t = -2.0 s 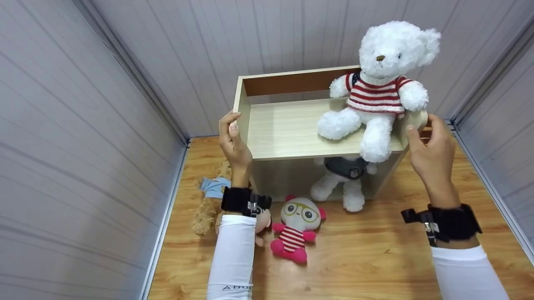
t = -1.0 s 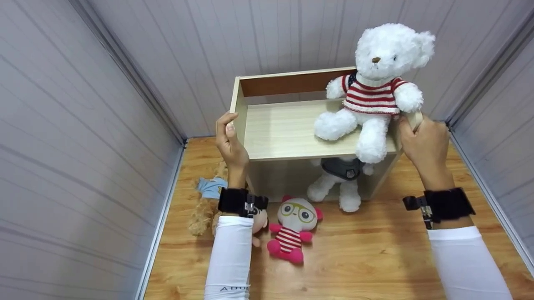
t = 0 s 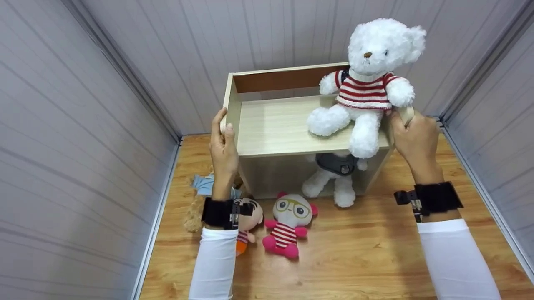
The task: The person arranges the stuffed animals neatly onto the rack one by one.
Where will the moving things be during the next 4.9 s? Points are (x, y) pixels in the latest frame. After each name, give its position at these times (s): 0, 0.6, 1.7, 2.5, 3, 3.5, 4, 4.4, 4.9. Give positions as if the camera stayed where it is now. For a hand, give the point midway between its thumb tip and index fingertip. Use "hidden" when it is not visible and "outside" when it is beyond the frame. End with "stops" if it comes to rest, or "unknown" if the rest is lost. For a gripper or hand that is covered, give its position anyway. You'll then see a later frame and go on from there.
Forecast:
pink and white panda plush with yellow glasses: (289, 223) (289, 223) (289, 223) (295, 225) (294, 224) (295, 223) (307, 206) (299, 177) (284, 139)
left hand: (226, 116) (231, 156) (296, 208) (292, 209) (288, 208) (289, 210) (304, 188) (289, 156) (275, 119)

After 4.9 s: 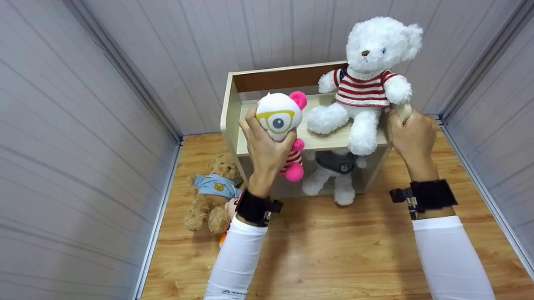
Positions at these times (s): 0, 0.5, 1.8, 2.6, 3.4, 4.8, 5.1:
pink and white panda plush with yellow glasses: (283, 135) (286, 114) (300, 89) (307, 84) stops
Shin-chan boy doll with orange shorts: (230, 216) (230, 216) (230, 216) (230, 216) (230, 216) (230, 216) (239, 228)
left hand: (274, 117) (275, 103) (291, 87) (304, 98) (305, 125) (278, 193) (251, 197)

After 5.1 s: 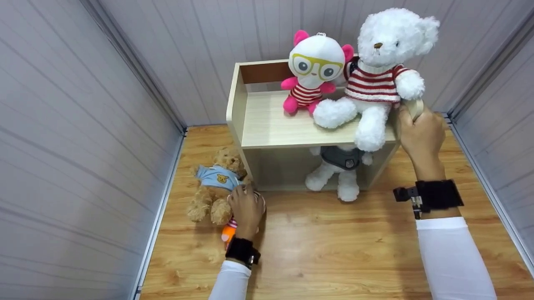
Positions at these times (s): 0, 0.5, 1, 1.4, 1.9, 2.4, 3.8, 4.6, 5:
Shin-chan boy doll with orange shorts: (242, 217) (243, 218) (250, 220) (268, 225) (277, 224) (278, 224) (288, 175) (265, 111) (270, 112)
left hand: (254, 189) (256, 190) (261, 199) (266, 202) (271, 202) (274, 202) (269, 173) (262, 115) (271, 110)

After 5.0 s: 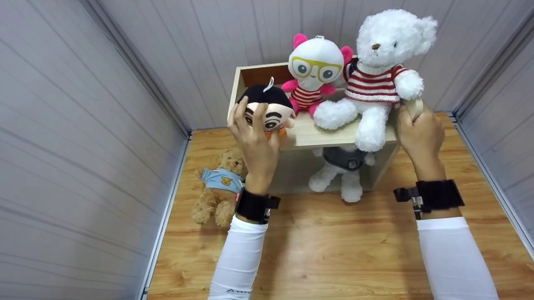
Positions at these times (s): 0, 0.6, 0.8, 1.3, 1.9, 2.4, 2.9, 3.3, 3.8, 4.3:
Shin-chan boy doll with orange shorts: (269, 114) (270, 107) (270, 105) (270, 102) (270, 95) stops
left hand: (271, 113) (268, 109) (268, 107) (268, 101) (266, 106) (267, 113) (267, 112) (271, 125) (237, 168) (219, 187)

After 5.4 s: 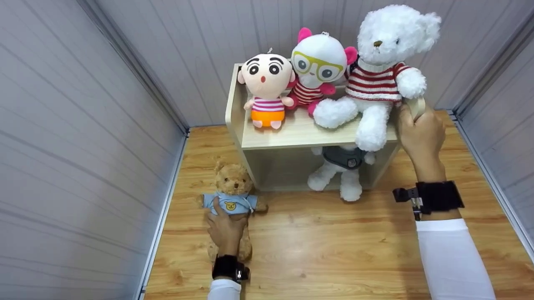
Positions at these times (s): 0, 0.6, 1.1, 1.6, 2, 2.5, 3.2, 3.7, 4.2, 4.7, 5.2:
brown teddy bear in blue shirt: (230, 209) (238, 223) (245, 228) (248, 228) (259, 229) (272, 222) (281, 203) (285, 172) (291, 162) (290, 162) (288, 166)
left hand: (228, 205) (237, 218) (244, 224) (246, 225) (255, 221) (269, 214) (277, 193) (274, 161) (274, 149) (275, 150) (275, 159)

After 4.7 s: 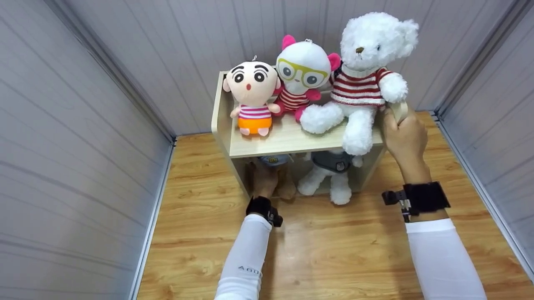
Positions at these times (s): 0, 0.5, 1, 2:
left hand: (264, 156) (264, 166) (270, 199) (270, 237)

